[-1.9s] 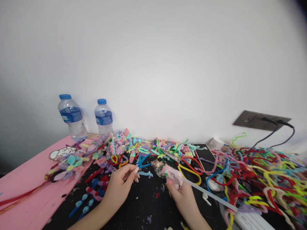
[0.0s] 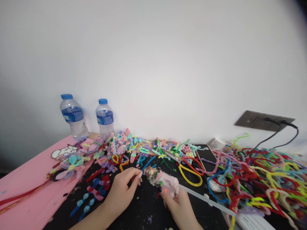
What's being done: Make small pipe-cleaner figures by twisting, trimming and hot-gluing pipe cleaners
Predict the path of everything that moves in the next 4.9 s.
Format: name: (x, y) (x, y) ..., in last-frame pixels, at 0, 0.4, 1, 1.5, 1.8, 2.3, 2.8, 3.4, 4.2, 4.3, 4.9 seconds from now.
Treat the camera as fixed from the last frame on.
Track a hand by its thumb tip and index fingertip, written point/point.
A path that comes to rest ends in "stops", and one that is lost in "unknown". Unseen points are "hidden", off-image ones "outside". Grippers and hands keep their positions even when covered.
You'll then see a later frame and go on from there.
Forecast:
pink hot glue gun: (166, 181) (171, 175) (167, 175) (165, 172) stops
dark blue pipe cleaner: (149, 162) (148, 167) (142, 158) (155, 183) (155, 184) (156, 182) (156, 182) (155, 183) (153, 187) stops
left hand: (140, 173)/(141, 181) (140, 173)/(142, 180) (136, 164)/(137, 168) (147, 183)/(147, 192) (148, 184)/(147, 193) (149, 183)/(146, 193) (149, 182)/(147, 191) (148, 186)/(150, 181) (148, 187)/(152, 188) stops
right hand: (160, 189)/(156, 184) (165, 180)/(167, 192) (177, 184)/(171, 169) (163, 188)/(158, 175) (164, 186)/(159, 180) (164, 185)/(160, 175) (164, 184)/(160, 179) (164, 185)/(159, 181) (163, 186)/(158, 185) stops

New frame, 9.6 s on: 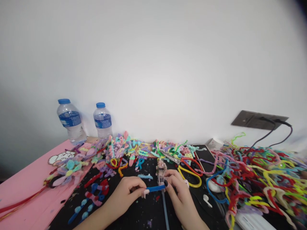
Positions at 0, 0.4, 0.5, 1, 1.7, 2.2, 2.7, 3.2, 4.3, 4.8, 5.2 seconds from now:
dark blue pipe cleaner: (155, 188) (157, 185) (156, 186) (154, 192) (155, 191) (154, 187) (152, 193) (152, 196) (145, 184) (145, 186) (145, 183)
left hand: (148, 189)/(146, 197) (147, 188)/(148, 189) (147, 190)/(149, 186) (147, 194)/(149, 196) (146, 188)/(148, 195) (146, 188)/(147, 193) (146, 190)/(148, 195) (147, 193)/(150, 197) (137, 182)/(138, 184) (138, 183)/(139, 185) (137, 184)/(141, 182)
right hand: (168, 182)/(167, 190) (170, 181)/(169, 188) (170, 182)/(168, 188) (166, 186)/(163, 194) (168, 186)/(165, 195) (168, 185)/(164, 181) (160, 193)/(156, 192) (159, 195)/(154, 196) (170, 178)/(166, 175) (173, 178)/(168, 176) (172, 178)/(168, 179)

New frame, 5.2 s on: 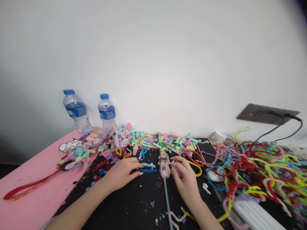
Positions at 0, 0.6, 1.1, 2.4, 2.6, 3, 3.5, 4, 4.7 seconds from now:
dark blue pipe cleaner: (148, 171) (149, 171) (150, 171) (147, 157) (147, 157) (148, 158) (148, 158) (148, 158) (147, 156)
scissors with red and yellow handles: (183, 155) (183, 155) (183, 155) (171, 169) (171, 169) (171, 169) (171, 169) (179, 159) (172, 165)
left hand: (141, 171)/(144, 170) (142, 172)/(146, 172) (143, 171)/(147, 173) (144, 160)/(145, 157) (144, 161)/(145, 158) (144, 161)/(145, 159) (144, 161)/(145, 159) (144, 162)/(145, 160) (142, 160)/(143, 157)
right hand: (174, 167)/(170, 168) (172, 168)/(171, 175) (198, 164)/(191, 155) (171, 175)/(178, 174) (172, 175)/(178, 174) (172, 175)/(180, 175) (173, 176)/(180, 176) (181, 165)/(182, 164) (175, 171)/(179, 171)

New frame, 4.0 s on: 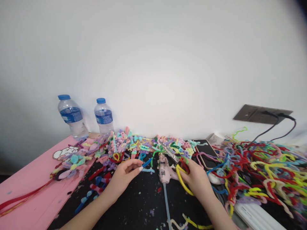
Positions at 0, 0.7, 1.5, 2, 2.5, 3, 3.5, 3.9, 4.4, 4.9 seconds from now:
scissors with red and yellow handles: (178, 163) (172, 169) (168, 175) stops
right hand: (181, 169)/(182, 167) (175, 176)/(178, 175) (170, 182)/(173, 180) (170, 181)/(172, 179) (170, 182)/(173, 180) (173, 179)/(177, 181) (173, 178)/(177, 178) (173, 181)/(176, 180) stops

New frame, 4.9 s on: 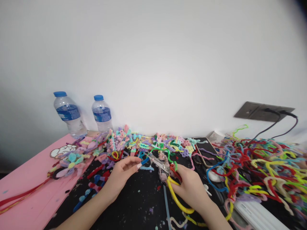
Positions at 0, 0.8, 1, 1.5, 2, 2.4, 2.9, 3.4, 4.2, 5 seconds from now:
dark blue pipe cleaner: (144, 160) (145, 161) (145, 160) (144, 160) (144, 160) (144, 160) (144, 160) (149, 169) (150, 175) (147, 176)
scissors with red and yellow handles: (169, 172) (170, 173) (170, 173) (170, 173) (170, 173) (170, 173) (170, 173) (185, 153) (182, 151) (182, 151)
left hand: (140, 164)/(141, 161) (140, 163)/(141, 161) (139, 163)/(141, 160) (139, 162)/(140, 160) (139, 163)/(140, 160) (140, 163)/(141, 161) (140, 163)/(141, 161) (143, 169)/(145, 169) (142, 175)/(147, 178) (141, 176)/(148, 176)
right hand: (170, 179)/(175, 179) (171, 178)/(174, 177) (171, 178)/(173, 175) (171, 180)/(173, 176) (170, 179)/(173, 177) (171, 179)/(174, 179) (171, 178)/(174, 179) (188, 159)/(188, 153) (189, 154)/(183, 147) (156, 176)/(151, 178)

